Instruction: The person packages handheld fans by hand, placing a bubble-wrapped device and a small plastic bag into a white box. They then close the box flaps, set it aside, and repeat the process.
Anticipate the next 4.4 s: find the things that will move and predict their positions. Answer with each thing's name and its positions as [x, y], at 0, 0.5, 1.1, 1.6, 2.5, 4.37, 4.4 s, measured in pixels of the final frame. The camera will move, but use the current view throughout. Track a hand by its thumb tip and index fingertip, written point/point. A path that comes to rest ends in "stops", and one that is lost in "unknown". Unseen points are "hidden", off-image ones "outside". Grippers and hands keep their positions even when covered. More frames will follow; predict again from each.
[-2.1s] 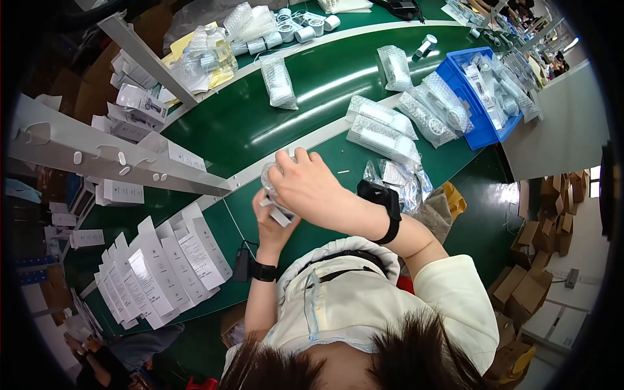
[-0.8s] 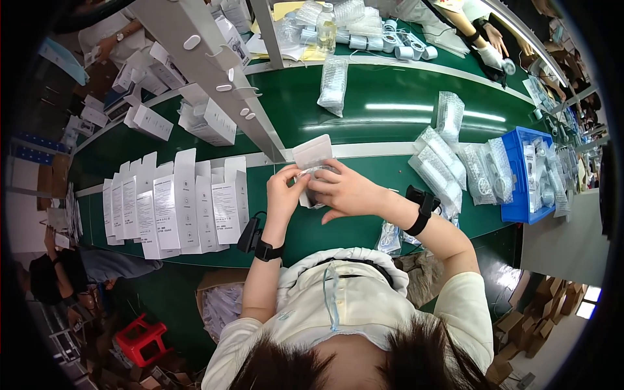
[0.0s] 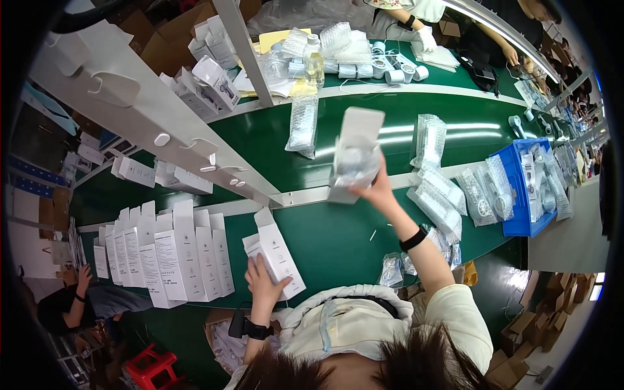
white product box: [356, 161] [358, 114] stops
white product box: [276, 255] [281, 260] [294, 245] [317, 229] [312, 238] [358, 114] [358, 114]
white product box: [221, 255] [221, 255] [221, 255] [221, 255] [221, 255] [311, 259] [310, 258]
bubble-wrapped fan: [356, 161] [357, 116] [357, 116] [357, 116] [357, 116] hidden hidden
bubble-wrapped fan: [303, 125] [303, 125] [317, 165] [380, 206] [319, 246] [361, 108] [361, 108]
bubble-wrapped fan: [429, 141] [429, 141] [429, 141] [429, 141] [429, 141] [335, 173] [336, 173]
small plastic accessory bag: hidden hidden hidden [437, 240] [384, 220] hidden hidden
left hand: [279, 278]/[254, 253] [277, 262]/[257, 251] [305, 275]/[282, 246] [334, 240]/[303, 224] [307, 241]/[299, 236] [308, 249]/[289, 218] [308, 249]/[291, 219]
right hand: [350, 191]/[372, 148] [348, 129]/[360, 113] [331, 173]/[352, 126] [335, 211]/[366, 189] [399, 223]/[400, 217] [331, 161]/[351, 130] [334, 163]/[354, 131]

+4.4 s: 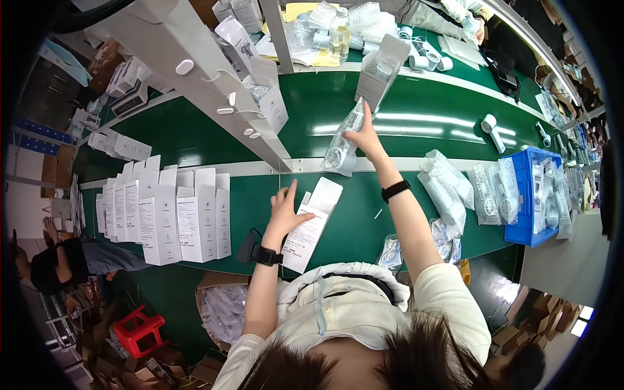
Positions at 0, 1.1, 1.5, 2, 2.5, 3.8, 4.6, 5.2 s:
white product box: [309, 227] [307, 182] [309, 184] [313, 171] [326, 181] [261, 98] stops
white product box: hidden [221, 213] [221, 213] [221, 213] [221, 213] [318, 210] [327, 178] [320, 174]
bubble-wrapped fan: [344, 143] [325, 183] [328, 189] hidden hidden [356, 80] stops
bubble-wrapped fan: [450, 176] [450, 176] [450, 176] [450, 176] [450, 176] [430, 164] [374, 148] [324, 185]
small plastic accessory bag: hidden [441, 223] [433, 218] [325, 204] [323, 198] hidden hidden hidden
left hand: [308, 217]/[294, 185] [315, 204]/[291, 187] [318, 208]/[299, 183] [310, 183]/[307, 180] [316, 191]/[314, 183] [319, 208]/[309, 177] [345, 198]/[318, 170] [331, 197]/[305, 179]
right hand: [343, 133]/[366, 105] [413, 199]/[420, 190] [443, 206]/[442, 205] [336, 170]/[337, 168] [334, 222]/[329, 204] [443, 173]/[438, 155] [362, 155]/[410, 150] [360, 214]/[367, 186]

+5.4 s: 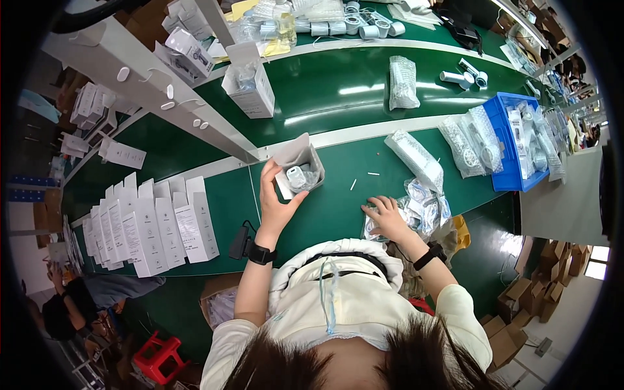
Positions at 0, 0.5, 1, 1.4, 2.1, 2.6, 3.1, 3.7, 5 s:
white product box: [297, 168] [303, 169] [319, 177] [326, 174] [327, 176] [332, 178] [316, 187] [320, 176] [286, 228]
bubble-wrapped fan: [299, 176] [299, 173] [310, 177] [317, 180] [321, 179] [323, 182] [311, 189] [317, 175] [300, 211]
small plastic accessory bag: [375, 223] [306, 188] [314, 197] [323, 199] [327, 196] [331, 193] [321, 199] [327, 186] [322, 225]
left hand: [301, 191]/[278, 172] [292, 176]/[286, 172] [304, 177]/[298, 177] [312, 175]/[306, 176] [314, 177]/[310, 179] [315, 179]/[311, 180] [308, 194]/[295, 184] [254, 235]/[237, 227] [291, 215]/[280, 204]
right hand: [374, 226]/[366, 205] [334, 181]/[327, 176] [331, 207]/[319, 196] [433, 195]/[455, 185] [431, 185]/[449, 182] [338, 186]/[347, 148] [351, 180]/[376, 149] [327, 201]/[323, 157] [305, 237]/[284, 189]

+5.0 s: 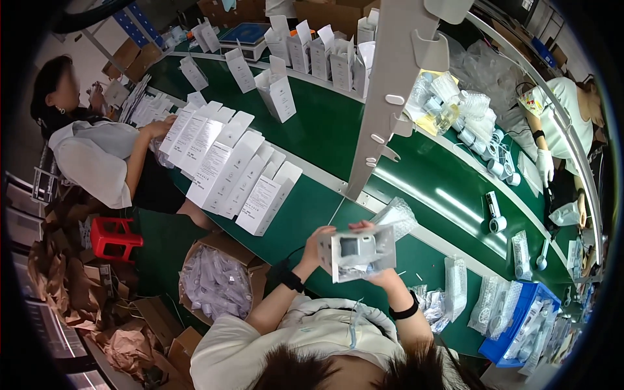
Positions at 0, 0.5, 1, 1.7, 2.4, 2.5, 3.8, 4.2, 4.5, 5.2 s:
white product box: [359, 253] [335, 111] [290, 117] stops
white product box: [267, 200] [281, 192] [293, 224] [328, 253] [393, 216] [387, 220] [394, 259] [411, 251] stops
bubble-wrapped fan: [357, 247] [343, 113] [338, 109] hidden hidden hidden hidden hidden hidden hidden
bubble-wrapped fan: [395, 216] [395, 216] [395, 216] [390, 226] [440, 239] [415, 234] [396, 274] hidden hidden hidden
left hand: [338, 241]/[338, 227] [276, 223]/[266, 202] [291, 253]/[277, 221] [330, 246]/[323, 216] [385, 247]/[382, 221] [379, 241]/[370, 211] [386, 252]/[386, 246] [402, 281]/[412, 246] [413, 317]/[433, 280] [415, 334]/[440, 304]
right hand: [348, 267]/[365, 225] [332, 137]/[361, 120] [310, 202]/[326, 181] [388, 207]/[411, 196] [403, 237]/[417, 225] [413, 248]/[424, 240] [397, 275]/[411, 261] [430, 266]/[408, 279] [427, 301]/[399, 303] [424, 322]/[399, 321]

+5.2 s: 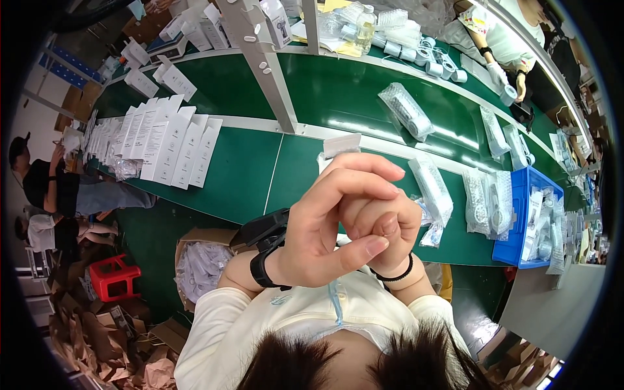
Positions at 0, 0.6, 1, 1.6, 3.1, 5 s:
white product box: [340, 148] [340, 148] [340, 148] [353, 133] [201, 58] [201, 58]
white product box: hidden hidden hidden hidden [218, 156] [286, 183]
stack of white boxes: [171, 142] [171, 142] [171, 142] [171, 142] [189, 148] [214, 155]
bubble-wrapped fan: hidden hidden hidden [355, 135] hidden [249, 59]
left hand: [381, 243]/[392, 188] [349, 193]/[376, 169] [363, 207]/[356, 173] [306, 272]/[294, 253] [145, 164]/[150, 159] [177, 137]/[184, 139]
right hand: [380, 218]/[355, 233] [386, 200]/[358, 227] [387, 202]/[393, 173] [344, 168]/[362, 131] [270, 172]/[280, 154] [301, 152]/[305, 147]

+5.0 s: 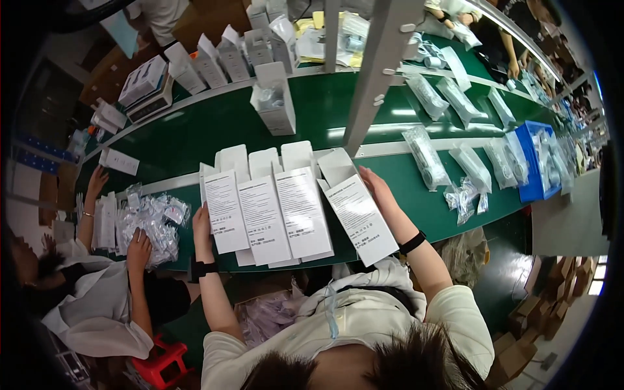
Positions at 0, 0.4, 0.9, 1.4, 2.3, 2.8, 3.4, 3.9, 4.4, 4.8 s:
white product box: [358, 210] [345, 207] [388, 196] [377, 196] [392, 169] [388, 166] [384, 170] [390, 167] [399, 167] [407, 165]
bubble-wrapped fan: [427, 96] [427, 96] [427, 96] [416, 131] [449, 152] stops
bubble-wrapped fan: [460, 101] [460, 101] [460, 101] [460, 101] [450, 118] [400, 168] [398, 170] [401, 168] [404, 169] [412, 169]
small plastic accessory bag: hidden hidden hidden hidden hidden hidden [446, 204] [429, 199] [400, 186] [408, 179]
left hand: [208, 204]/[215, 204] [207, 239]/[181, 223] [411, 213]/[351, 176] [395, 206]/[374, 181] [406, 192]/[388, 170] [400, 188]/[384, 176] [387, 185]/[383, 177] [383, 174]/[380, 170] [390, 175]/[386, 174] [399, 172]/[394, 171]
right hand: [365, 176]/[357, 170] [350, 201]/[352, 174] [420, 146]/[413, 122] [414, 153]/[408, 134] [451, 114]/[454, 92] [426, 175]/[425, 159] [451, 213]/[445, 207] [432, 190]/[430, 185] [414, 193]/[409, 188] [414, 203]/[408, 190]

